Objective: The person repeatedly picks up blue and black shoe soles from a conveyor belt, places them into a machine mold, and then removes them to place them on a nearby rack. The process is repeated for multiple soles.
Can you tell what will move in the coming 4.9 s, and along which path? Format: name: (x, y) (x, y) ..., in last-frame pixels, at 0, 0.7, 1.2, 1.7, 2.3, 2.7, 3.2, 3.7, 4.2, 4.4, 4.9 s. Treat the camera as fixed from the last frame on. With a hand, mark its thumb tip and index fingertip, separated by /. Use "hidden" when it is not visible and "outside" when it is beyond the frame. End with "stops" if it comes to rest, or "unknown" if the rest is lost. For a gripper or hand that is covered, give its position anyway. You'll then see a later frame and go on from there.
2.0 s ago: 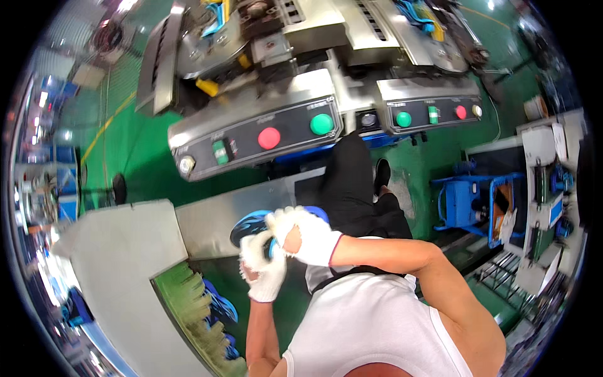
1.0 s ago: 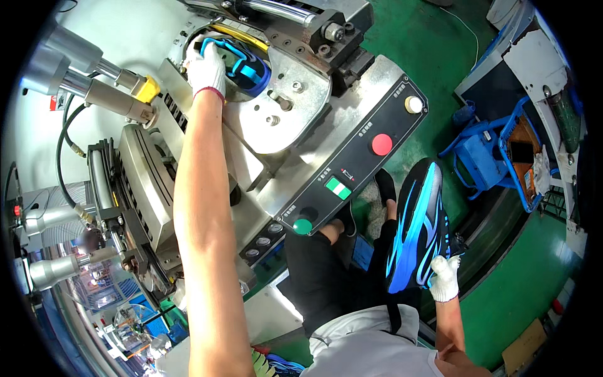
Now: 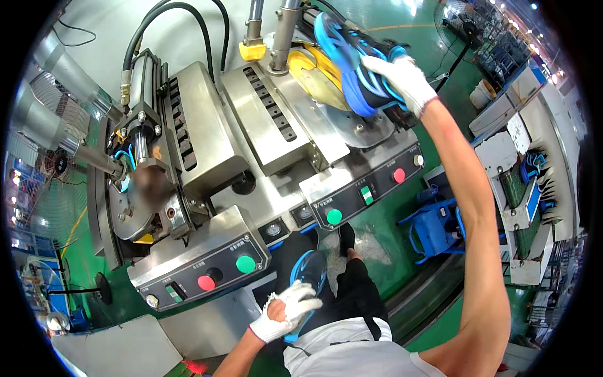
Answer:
blue and black sneaker: (363, 68) (322, 80) (346, 65) stops
blue and black sneaker: (303, 290) (304, 274) (332, 313) (510, 334) (541, 238) (537, 230) outside outside outside outside hidden
blue and black sneaker: hidden hidden hidden hidden hidden hidden outside outside (222, 370) (237, 354) (304, 296)
blue and black sneaker: (125, 168) (125, 168) (125, 168) (125, 168) (125, 168) (125, 168) (125, 168) (125, 168) (125, 168) (125, 168) (148, 168)
left hand: (302, 313)/(320, 304) (298, 311)/(315, 298) (309, 302)/(322, 291) (423, 304)/(438, 296) (392, 314)/(402, 298) (329, 318)/(325, 310) (224, 372)/(222, 375) outside (235, 373)/outside (252, 357)/(233, 347) (163, 186)/(138, 163)
right hand: (369, 67)/(384, 66) (315, 78)/(326, 70) (306, 225)/(313, 187) (390, 309)/(415, 283) (539, 237)/(539, 240) (541, 231)/(542, 234) (393, 260)/(401, 249) (401, 237)/(405, 221) (300, 312)/(288, 289) (262, 348)/(236, 330) (336, 321)/(315, 282)

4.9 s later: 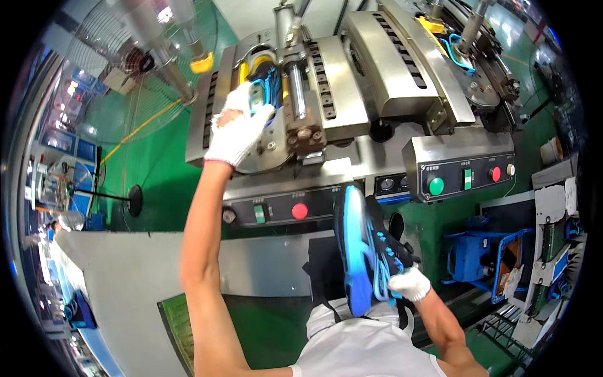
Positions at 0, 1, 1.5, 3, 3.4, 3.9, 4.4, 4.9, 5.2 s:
blue and black sneaker: (369, 250) (359, 175) (273, 90) (249, 82) stops
blue and black sneaker: (265, 90) (213, 239) (236, 267) (290, 271) (410, 274) (563, 254) (562, 242) (569, 238) (569, 238)
left hand: (272, 111)/(249, 85) (211, 262)/(191, 253) (250, 285)/(233, 279) (301, 275)/(299, 272) (424, 294)/(439, 278) (396, 287)/(410, 268) (381, 276)/(382, 261) (279, 304)/(274, 302) (241, 369)/(236, 374)
right hand: (387, 283)/(377, 244) (380, 217)/(371, 204) (264, 76)/(270, 74) (311, 299)/(311, 264) (403, 298)/(415, 282) (558, 257)/(554, 270) (568, 238)/(568, 239) (441, 243)/(445, 233) (433, 227)/(437, 211)

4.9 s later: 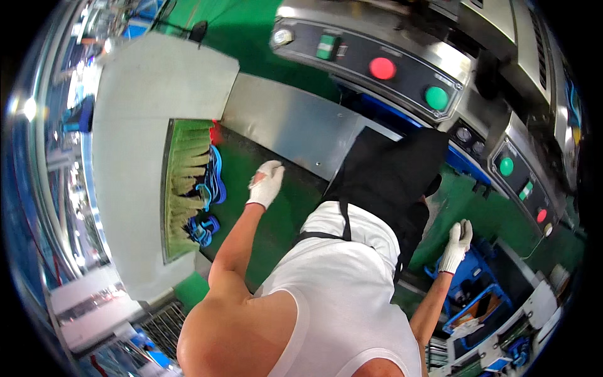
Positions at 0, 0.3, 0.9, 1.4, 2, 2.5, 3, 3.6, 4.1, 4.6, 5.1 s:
blue and black sneaker: hidden hidden hidden hidden hidden hidden (558, 96) hidden (454, 135) (469, 139) (483, 230)
blue and black sneaker: (203, 229) (199, 221) (208, 226) (236, 179) (310, 121) (485, 251) (479, 247) (557, 228) (556, 93) (561, 83) hidden
left hand: (283, 169)/(280, 165) (208, 222)/(200, 225) (202, 233)/(203, 238) (264, 188)/(256, 184) (376, 183)/(386, 165) unknown
right hand: (460, 227)/(468, 223) (467, 206)/(479, 196) (479, 207)/(490, 199) (427, 177)/(438, 156) (361, 181)/(372, 153) (436, 259)/(439, 251) (433, 264)/(435, 261) (528, 246)/(531, 240) (554, 83)/(563, 93) (554, 85)/(567, 97) (460, 157)/(496, 151)

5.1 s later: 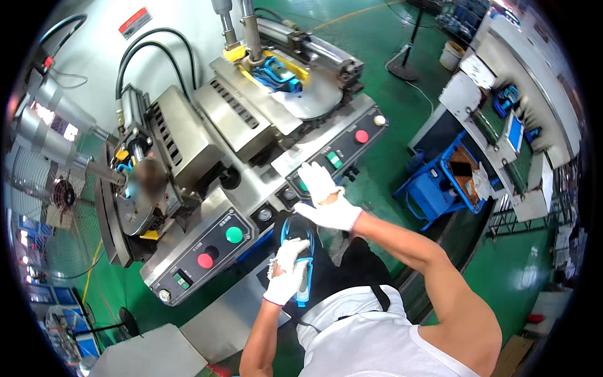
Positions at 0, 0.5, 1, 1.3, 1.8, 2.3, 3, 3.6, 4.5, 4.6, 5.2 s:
blue and black sneaker: (299, 256) (516, 207) (537, 147) (529, 145) (508, 200) (508, 200) (508, 200) (508, 200) (508, 200) (508, 200) hidden
blue and black sneaker: (127, 175) (127, 175) (127, 175) (127, 175) (127, 175) (127, 175) (127, 175) (150, 186) (188, 334) (207, 339) (224, 341)
blue and black sneaker: hidden hidden hidden hidden hidden outside (248, 314) (322, 208) (214, 192) (161, 187) (166, 174)
left hand: (306, 262)/(308, 244) (466, 254)/(478, 238) (394, 256)/(402, 236) (366, 258)/(365, 240) (307, 282)/(302, 277) outside (262, 335)/(233, 320) (155, 179)/(129, 175) (204, 345)/(188, 345) (223, 347)/(208, 349) (253, 349)/(237, 351)
right hand: (300, 211)/(304, 174) (414, 249)/(431, 232) (530, 163)/(529, 171) (536, 147)/(539, 149) (443, 197)/(448, 192) (381, 209)/(380, 192) (264, 290)/(257, 289) (329, 221)/(309, 223) (236, 217)/(232, 205) (171, 197)/(170, 191) (158, 180)/(163, 166)

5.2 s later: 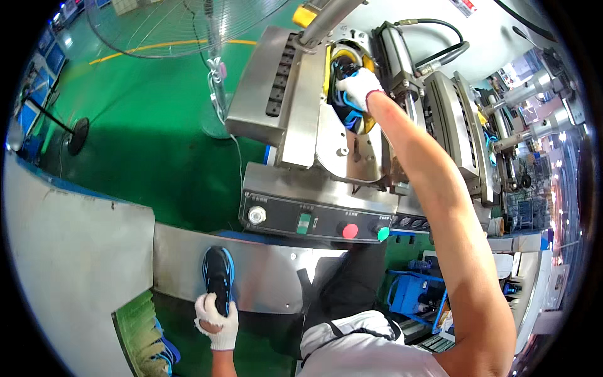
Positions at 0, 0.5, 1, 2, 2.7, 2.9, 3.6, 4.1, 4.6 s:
blue and black sneaker: (219, 280) (226, 286) (260, 290) (501, 300) hidden hidden hidden hidden hidden
blue and black sneaker: (349, 92) (359, 82) stops
blue and black sneaker: hidden hidden hidden hidden outside outside outside (210, 367) (311, 333)
left hand: (231, 306)/(215, 297) (234, 298)/(212, 288) (254, 290)/(250, 284) (397, 307)/(409, 295) (377, 298)/(377, 286) (289, 306)/(281, 299) outside (203, 375)/(197, 373) (274, 328)/(271, 322)
right hand: (345, 88)/(355, 85) (359, 143)/(370, 105) (345, 271)/(359, 234) (500, 302)/(495, 306) (478, 297)/(481, 298) (423, 280)/(423, 275) (428, 261)/(433, 250) (418, 262)/(422, 249) (333, 320)/(330, 301)

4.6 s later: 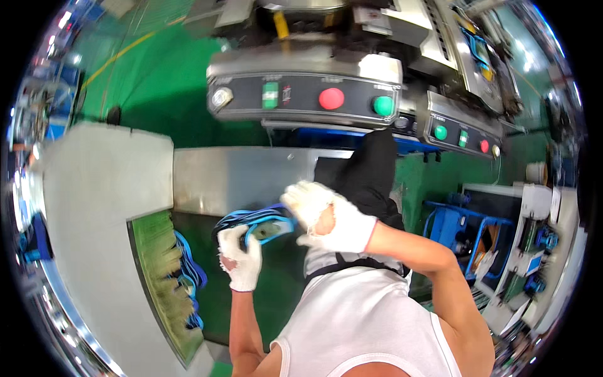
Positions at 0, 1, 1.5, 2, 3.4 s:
blue and black sneaker: (477, 49) (452, 45) (497, 51) (388, 183) (382, 180)
blue and black sneaker: (254, 226) (462, 201) (478, 193) (511, 60) (481, 48)
left hand: (252, 239)/(246, 230) (469, 33)/(462, 20) (510, 34)/(508, 25) (385, 193)/(402, 191) (382, 192)/(397, 186)
right hand: (303, 225)/(295, 199) (445, 233)/(446, 237) (468, 221)/(468, 213) (515, 71)/(512, 76) (406, 126)/(424, 101)

